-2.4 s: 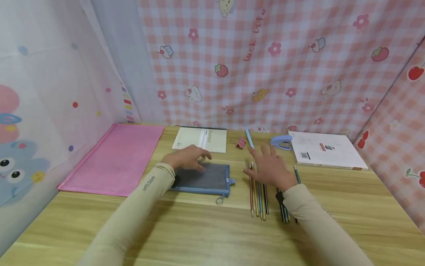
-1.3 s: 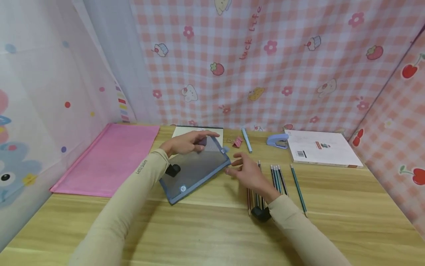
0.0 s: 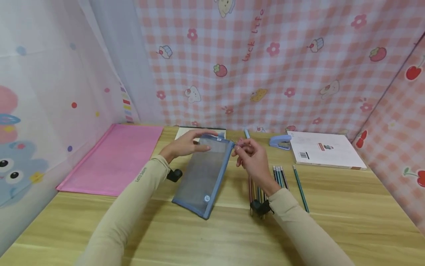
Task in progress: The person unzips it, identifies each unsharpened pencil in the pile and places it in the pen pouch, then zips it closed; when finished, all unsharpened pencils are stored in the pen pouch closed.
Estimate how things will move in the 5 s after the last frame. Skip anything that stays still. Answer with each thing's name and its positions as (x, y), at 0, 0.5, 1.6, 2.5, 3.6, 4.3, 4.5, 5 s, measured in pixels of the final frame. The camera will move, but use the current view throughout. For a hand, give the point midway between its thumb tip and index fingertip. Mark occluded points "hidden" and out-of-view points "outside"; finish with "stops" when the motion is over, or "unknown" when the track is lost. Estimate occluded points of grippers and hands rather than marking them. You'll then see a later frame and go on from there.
blue mesh pen pouch: (203, 176) (203, 180) (194, 172) (185, 169) (189, 171) (194, 172) (196, 170) (201, 174)
left hand: (214, 140) (224, 141) (215, 132) (207, 130) (211, 135) (209, 145) (209, 159) (207, 160)
right hand: (234, 145) (229, 145) (213, 169) (197, 223) (209, 161) stops

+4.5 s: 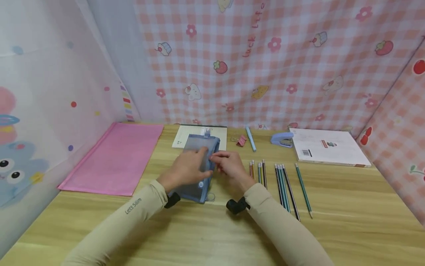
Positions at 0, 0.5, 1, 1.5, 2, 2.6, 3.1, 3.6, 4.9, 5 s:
blue mesh pen pouch: (197, 168) (202, 172) (201, 173) (199, 174) (198, 174) (200, 174) (201, 174) (200, 173) (204, 172) (205, 172)
black striped pencil: (265, 177) (265, 177) (265, 177) (265, 177) (265, 177) (275, 187) (278, 187) (271, 187) (216, 168) (217, 171)
right hand: (209, 156) (210, 157) (247, 167) (266, 176) (263, 182) (263, 180) (267, 178) (266, 176) (217, 159) (217, 160)

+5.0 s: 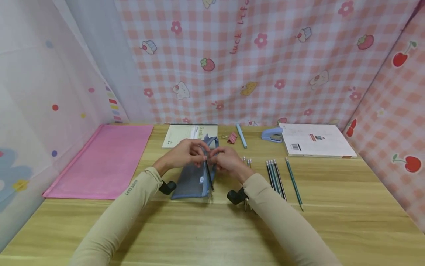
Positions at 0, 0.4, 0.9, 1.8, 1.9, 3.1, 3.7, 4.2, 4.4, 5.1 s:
yellow pencil: (252, 185) (252, 185) (252, 185) (252, 185) (252, 185) (257, 185) (219, 163) (213, 161) stops
left hand: (207, 154) (207, 152) (206, 151) (206, 149) (206, 148) (201, 148) (205, 149) stops
right hand: (208, 158) (216, 161) (216, 175) (207, 172) (207, 172) (254, 186) (217, 160) (210, 158) (209, 159) (207, 156)

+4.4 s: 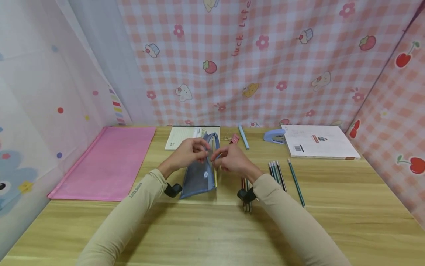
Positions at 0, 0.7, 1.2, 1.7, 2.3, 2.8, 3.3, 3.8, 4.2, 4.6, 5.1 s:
yellow pencil: (246, 188) (246, 188) (246, 188) (246, 188) (246, 188) (248, 187) (254, 184) (230, 168) (214, 166) (212, 166) (211, 173)
light blue striped pencil: (249, 189) (249, 189) (249, 189) (249, 189) (249, 189) (257, 189) (261, 188) (267, 185) (276, 180) stops
right hand: (212, 161) (209, 157) (209, 156) (231, 160) (245, 185) (244, 183) (250, 179) (226, 164) (210, 159) (209, 159) (210, 167)

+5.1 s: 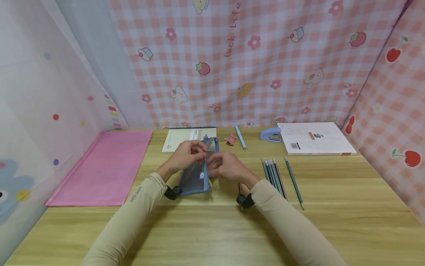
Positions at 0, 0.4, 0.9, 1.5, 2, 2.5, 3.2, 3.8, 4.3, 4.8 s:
yellow pencil: (207, 174) (205, 178) (207, 171) (215, 161) (213, 161) (210, 160) hidden hidden hidden hidden
dark blue striped pencil: (270, 177) (270, 177) (270, 177) (270, 177) (270, 177) (270, 177) (270, 177) (270, 177) (269, 186) (267, 177)
light blue striped pencil: (266, 174) (266, 174) (266, 174) (266, 174) (266, 174) (266, 174) (266, 174) (266, 174) (263, 184) (251, 184)
right hand: (206, 168) (205, 170) (206, 169) (214, 162) (211, 159) (208, 157) (222, 153) (263, 182) (264, 186) (261, 176)

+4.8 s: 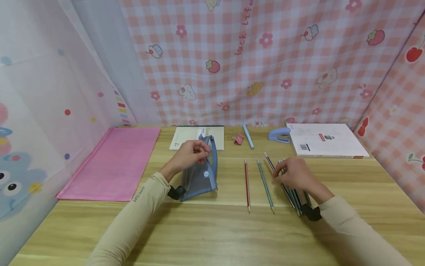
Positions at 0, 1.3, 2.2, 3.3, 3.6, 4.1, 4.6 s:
dark blue striped pencil: (280, 180) (219, 157) hidden hidden hidden hidden hidden
dark blue striped pencil: (297, 190) (297, 190) (297, 190) (292, 182) (274, 166) (225, 163) (221, 162)
right hand: (269, 177) (214, 154) (278, 178) (285, 182) (268, 168) (221, 161) (216, 157)

